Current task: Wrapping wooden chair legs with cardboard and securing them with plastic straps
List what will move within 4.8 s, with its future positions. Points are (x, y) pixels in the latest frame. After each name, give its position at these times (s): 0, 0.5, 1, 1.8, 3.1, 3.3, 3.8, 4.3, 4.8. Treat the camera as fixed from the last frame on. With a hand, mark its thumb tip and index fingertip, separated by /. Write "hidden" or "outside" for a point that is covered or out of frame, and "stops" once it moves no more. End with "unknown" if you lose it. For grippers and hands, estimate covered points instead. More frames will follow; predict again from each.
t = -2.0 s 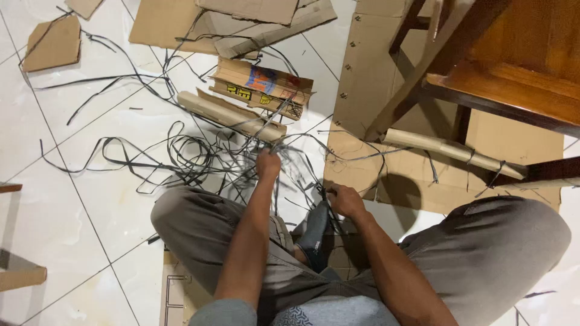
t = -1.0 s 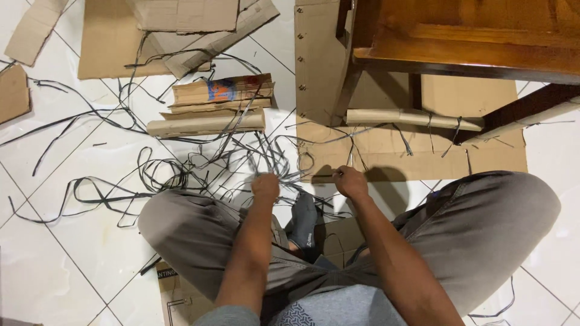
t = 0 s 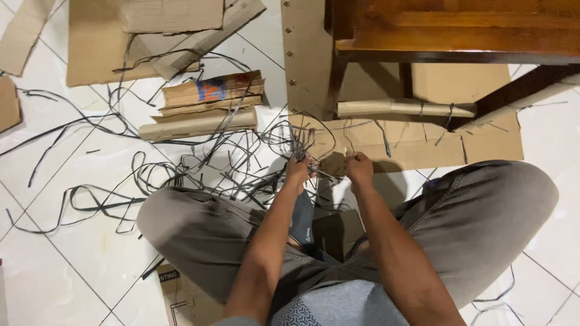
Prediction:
tangle of black plastic straps: (249, 163) (252, 161) (244, 158) (245, 154) (269, 140) stops
short plastic strap: (346, 156) (331, 168) (360, 143) (358, 143) (378, 159) (371, 155) (365, 135) (357, 124) (363, 132)
left hand: (310, 157)/(304, 155) (300, 157)/(297, 159) (264, 168)/(258, 172) (289, 155)/(279, 141) (372, 121)/(367, 111) (351, 123)/(364, 102) (352, 119)/(357, 108) (362, 120)/(357, 125) (368, 120)/(361, 124)
right hand: (351, 156)/(348, 157) (335, 172)/(334, 179) (374, 148)/(371, 151) (366, 148)/(364, 154) (371, 159)/(367, 168) (372, 159)/(362, 166) (370, 144)/(367, 144) (362, 130)/(358, 128) (358, 133)/(360, 127)

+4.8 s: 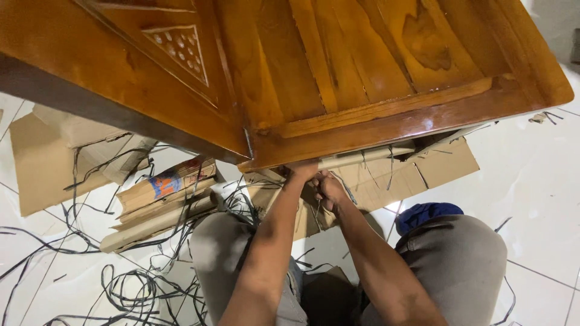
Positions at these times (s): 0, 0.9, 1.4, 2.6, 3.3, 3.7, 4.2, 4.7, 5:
short plastic strap: (324, 172) (323, 172) (325, 170) (309, 176) (306, 173) (303, 172) (302, 171) (305, 165) (307, 165)
left hand: (326, 158)/(323, 160) (315, 153)/(316, 162) (319, 158)/(316, 155) (311, 150)/(300, 149) (305, 163)/(303, 162) (302, 170)/(302, 166) (299, 172)/(300, 168) (299, 182)/(302, 176) (310, 171)/(298, 176)
right hand: (317, 177)/(318, 172) (327, 177)/(321, 172) (329, 175)/(324, 174) (307, 183)/(306, 186) (308, 185)/(308, 185) (308, 192)/(306, 191) (309, 176)/(311, 184) (305, 154)/(306, 160) (303, 158)/(304, 164)

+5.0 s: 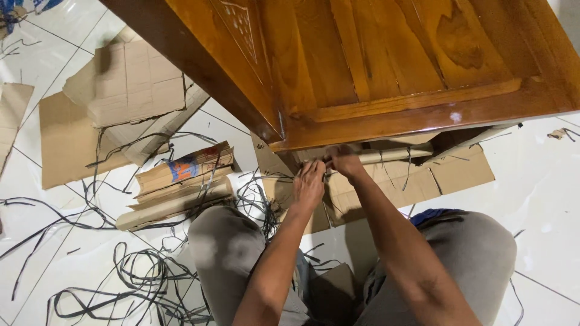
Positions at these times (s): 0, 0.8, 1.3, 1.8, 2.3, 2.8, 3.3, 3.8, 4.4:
left hand: (329, 169)/(317, 172) (331, 185)/(327, 175) (333, 176)/(325, 169) (331, 175)/(328, 176) (324, 172)/(323, 169) (319, 170)/(319, 169) (322, 171)/(318, 172) (320, 169)/(315, 168) (321, 173)/(319, 173)
right hand: (323, 155)/(323, 162) (320, 148)/(327, 163) (339, 164)/(338, 177) (333, 174)/(330, 173) (317, 176)/(317, 176) (324, 180)/(321, 181) (324, 184)/(320, 183) (328, 186)/(323, 182) (324, 188)/(321, 186)

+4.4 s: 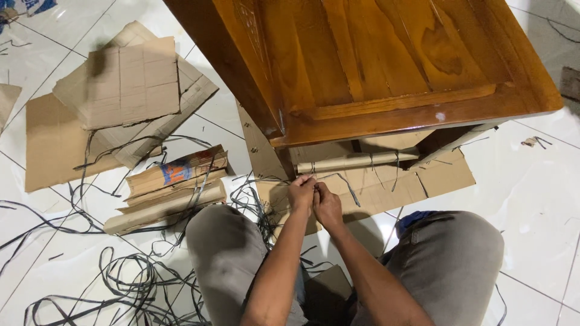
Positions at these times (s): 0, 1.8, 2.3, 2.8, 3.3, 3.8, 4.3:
left hand: (313, 178)/(311, 177) (329, 165)/(318, 167) (320, 168)/(318, 172) (325, 169)/(321, 170) (324, 170)/(313, 175) (311, 173)/(313, 166) (320, 169)/(315, 169)
right hand: (316, 192)/(314, 189) (321, 171)/(321, 176) (320, 170)/(318, 169) (323, 170)/(319, 172) stops

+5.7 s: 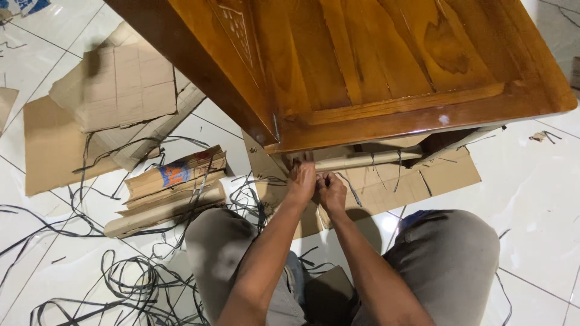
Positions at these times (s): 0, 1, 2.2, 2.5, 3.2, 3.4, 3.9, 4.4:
left hand: (315, 176)/(307, 172) (320, 173)/(307, 169) (310, 165)/(309, 161) (310, 166)/(310, 165) (312, 169)/(313, 164) (312, 168)/(312, 165) stops
right hand: (319, 179)/(320, 181) (316, 180)/(312, 179) (317, 164)/(315, 163) stops

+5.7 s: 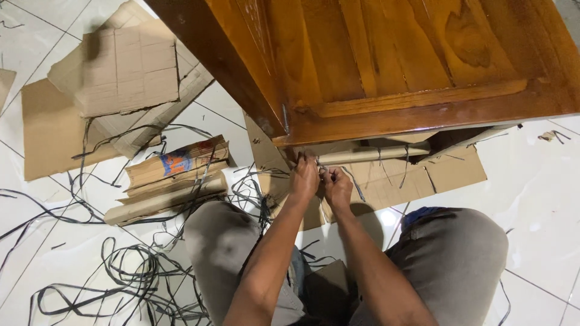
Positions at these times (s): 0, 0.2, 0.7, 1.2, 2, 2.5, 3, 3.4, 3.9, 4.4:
tangle of black plastic straps: (247, 192) (247, 192) (247, 192) (247, 192) (219, 217) (220, 217) (223, 223) (226, 220) (217, 229) (209, 233)
short plastic strap: hidden hidden hidden hidden hidden hidden (270, 265) (271, 267) (268, 241) (268, 203)
left hand: (314, 168)/(311, 164) (314, 169)/(310, 162) (311, 171)/(308, 162) (296, 180)/(303, 170) (268, 226)/(268, 220) (252, 224)/(247, 220) (251, 222)/(252, 221) (257, 235)/(256, 233) (253, 209)/(254, 211) (267, 192)/(263, 190)
right hand: (323, 171)/(323, 172) (324, 174)/(322, 176) (317, 193)/(317, 196) (317, 203)/(318, 203) (299, 228)/(294, 221) (279, 251)/(274, 242) (280, 287)/(282, 286) (276, 301)/(276, 284) (276, 249)/(277, 247) (278, 202)/(270, 198)

